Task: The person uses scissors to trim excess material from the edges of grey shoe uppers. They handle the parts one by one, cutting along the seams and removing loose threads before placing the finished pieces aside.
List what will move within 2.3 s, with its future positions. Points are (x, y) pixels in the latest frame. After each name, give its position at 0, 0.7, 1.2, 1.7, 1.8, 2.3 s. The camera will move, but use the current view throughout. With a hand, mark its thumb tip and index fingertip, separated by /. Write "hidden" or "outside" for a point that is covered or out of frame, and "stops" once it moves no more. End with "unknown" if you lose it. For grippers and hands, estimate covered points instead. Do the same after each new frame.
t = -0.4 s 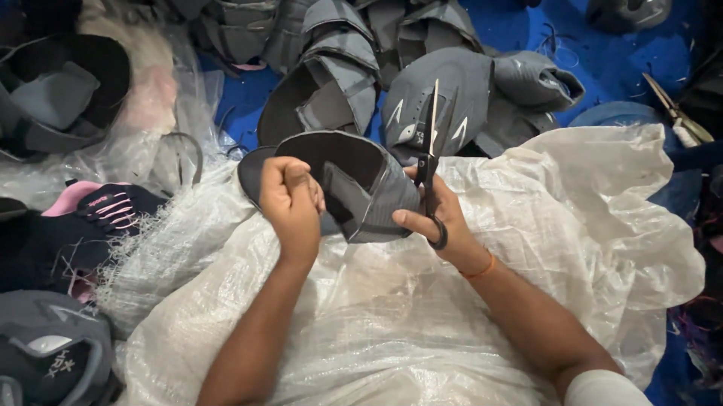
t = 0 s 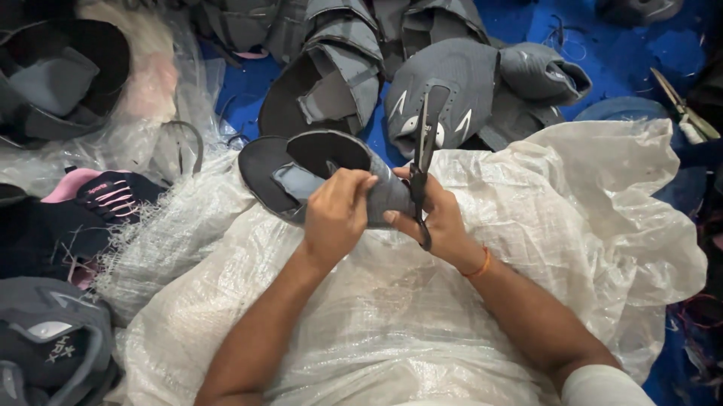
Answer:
black-handled scissors: (420, 171) (374, 212) (423, 166) (426, 165) (425, 167) (377, 218)
grey shoe upper with white markings: (359, 178) (353, 164) (364, 176) (369, 170) (366, 172) (359, 141)
left hand: (371, 183)/(368, 177) (343, 169)/(340, 161) (364, 181)/(370, 168) (354, 183)/(355, 183) (326, 161)/(324, 167) (335, 163)/(338, 155)
right hand: (389, 219)/(398, 174) (382, 225)/(382, 189) (396, 212)/(406, 169) (396, 214)/(408, 169) (396, 214)/(408, 170) (389, 227)/(384, 201)

